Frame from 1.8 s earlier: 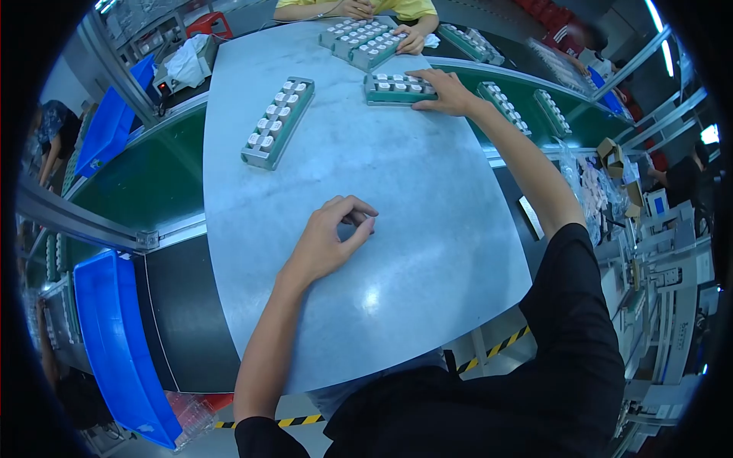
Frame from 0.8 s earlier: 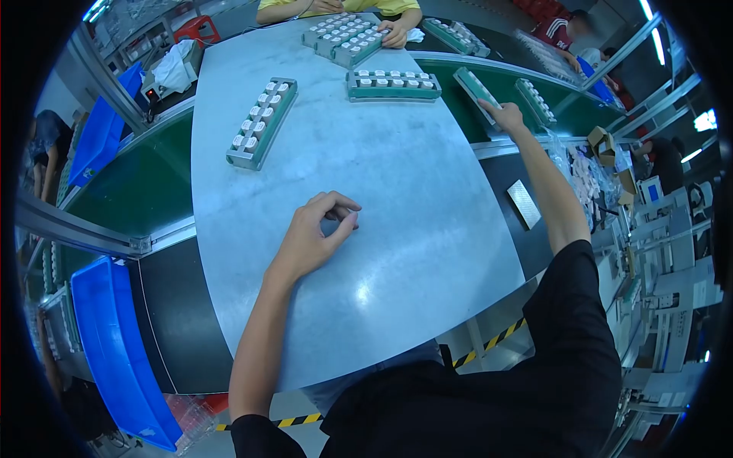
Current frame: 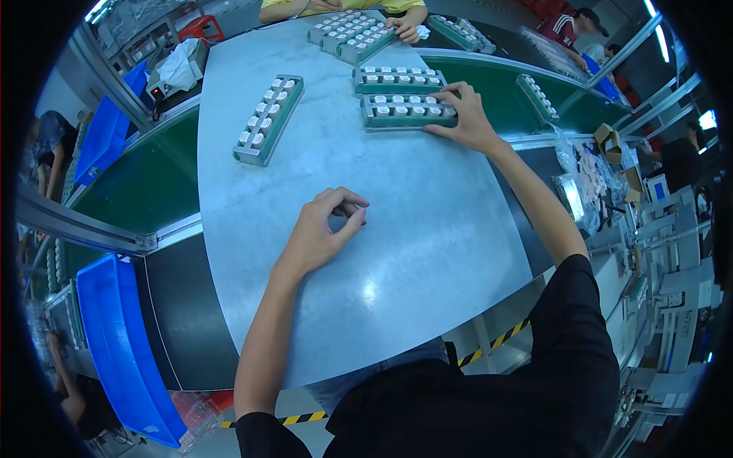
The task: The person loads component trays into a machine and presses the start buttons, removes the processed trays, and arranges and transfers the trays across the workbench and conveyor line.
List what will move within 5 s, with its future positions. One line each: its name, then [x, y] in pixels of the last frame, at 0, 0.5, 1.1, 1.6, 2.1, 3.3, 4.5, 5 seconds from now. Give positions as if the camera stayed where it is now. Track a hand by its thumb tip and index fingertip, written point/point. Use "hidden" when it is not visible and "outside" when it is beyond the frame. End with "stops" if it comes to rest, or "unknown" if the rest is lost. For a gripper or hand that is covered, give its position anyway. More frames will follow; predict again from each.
green tray of white components: [269, 118] [269, 118] [276, 116] [328, 186] [345, 194] [336, 195] [336, 198] [330, 203]
green tray of white components: [409, 111] [405, 102] [414, 104] [409, 102] [406, 94] stops
green tray of white components: [537, 97] [537, 97] [537, 97] [537, 97] [523, 93] [511, 87] [413, 126] [411, 114]
left hand: [360, 215]/[363, 209] [351, 206]/[351, 188] [272, 153]/[228, 132] [296, 232]/[266, 176] [306, 232]/[282, 173] [305, 232]/[278, 173] [304, 235]/[274, 176] [293, 228]/[264, 181]
right hand: [430, 130]/[435, 98] [423, 119]/[436, 91] [448, 109]/[459, 96] [456, 102]/[467, 94] [523, 109]/[548, 99] [505, 97]/[513, 111] [423, 148]/[442, 96] [368, 182]/[361, 129]

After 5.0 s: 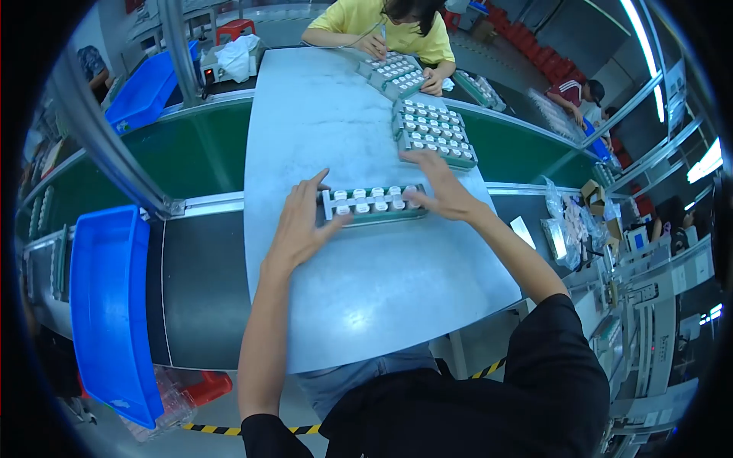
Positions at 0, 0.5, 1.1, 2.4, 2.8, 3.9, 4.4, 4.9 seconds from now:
green tray of white components: [374, 204] [412, 247] [520, 353] [615, 413] stops
left hand: [345, 216]/[326, 173] [326, 172]/[325, 164] [340, 111]/[334, 112] [346, 133]/[334, 129] [344, 133]/[332, 131] [335, 128]/[328, 125] [355, 144]/[355, 141] [356, 148]/[358, 146]
right hand: [408, 193]/[410, 151] [415, 281]/[441, 247] [489, 376]/[489, 359] [588, 429]/[594, 440] [595, 420]/[606, 433] [556, 438]/[558, 442] [566, 431]/[565, 437] [606, 332]/[614, 344]

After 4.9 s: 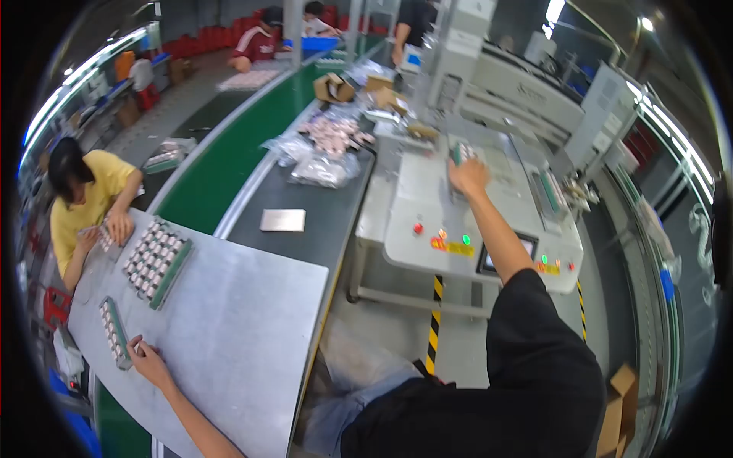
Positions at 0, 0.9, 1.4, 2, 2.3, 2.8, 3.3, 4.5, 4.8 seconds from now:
green tray of white components: [463, 160] [384, 220] outside [112, 427] [116, 435] hidden hidden hidden hidden
green tray of white components: [114, 332] [114, 332] [114, 332] [114, 332] [114, 332] [114, 332] [147, 371] [476, 166] [480, 168]
left hand: [140, 342]/[139, 337] [274, 300]/[274, 286] [166, 405]/[171, 395] [119, 419]/[121, 430] [123, 426]/[123, 442] [118, 361]/[102, 374] [169, 405]/[139, 397] [175, 374]/[167, 359] [176, 376]/[169, 361]
right hand: [454, 163]/[476, 158] [402, 228]/[398, 212] [220, 434]/[170, 396] [216, 364]/[207, 353] [217, 362]/[209, 352] [218, 366]/[210, 356] [217, 374]/[199, 355] [473, 187]/[487, 185] [476, 181]/[497, 180]

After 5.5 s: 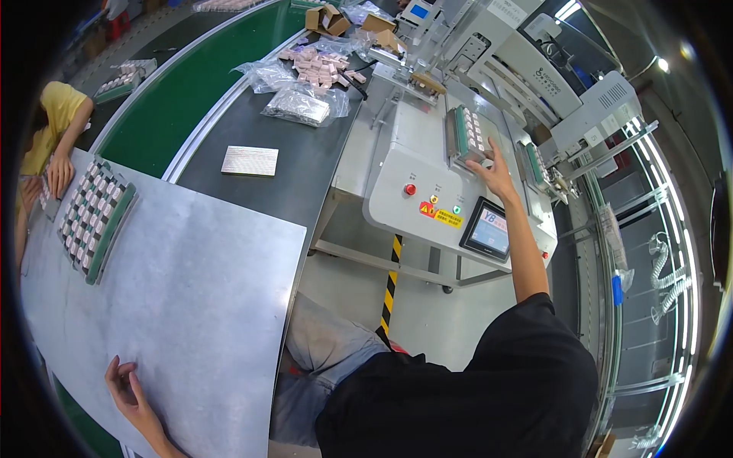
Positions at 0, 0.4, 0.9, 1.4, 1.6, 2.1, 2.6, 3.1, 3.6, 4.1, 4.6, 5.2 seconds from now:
left hand: [129, 374]/[118, 357] [130, 376]/[117, 358] [132, 377]/[118, 358] [133, 376]/[116, 356] [130, 376]/[111, 357] [127, 376]/[108, 359] [121, 382]/[112, 373] [118, 382]/[119, 377] [121, 393]/[116, 386] [125, 392]/[123, 386] stops
right hand: [467, 165]/[491, 138] [468, 141]/[490, 128] [456, 125]/[482, 118] [449, 216]/[466, 200] [443, 227]/[459, 212] [444, 222]/[455, 213] [192, 216]/[188, 207] [124, 198]/[126, 175] [138, 198]/[134, 170] [146, 202]/[145, 175] [147, 198]/[146, 173] unknown

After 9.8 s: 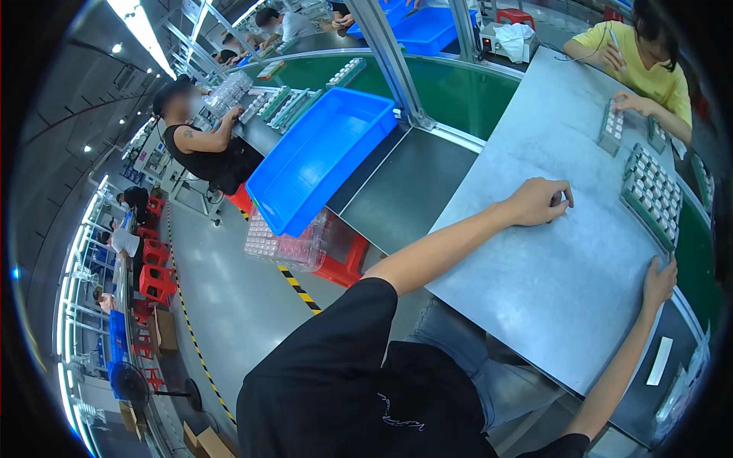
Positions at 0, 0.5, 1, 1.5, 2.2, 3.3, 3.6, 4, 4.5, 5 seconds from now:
green tray of white components: [612, 125] [612, 125] [645, 178] [662, 265] [661, 256] hidden [633, 450] [648, 428] hidden hidden
left hand: [563, 206]/[566, 205] [564, 207]/[566, 204] [597, 193]/[577, 146] [558, 248]/[556, 193] [537, 290]/[541, 229] [550, 153]/[551, 147] [551, 154]/[553, 149] [548, 150]/[549, 145] [559, 171]/[558, 173] [560, 174]/[560, 176]
right hand: [659, 259]/[674, 255] [656, 258]/[673, 255] [657, 258]/[677, 258] [652, 236]/[685, 243] [657, 200]/[684, 207] [563, 335]/[610, 317] [563, 336]/[606, 320] [587, 309]/[625, 296] stops

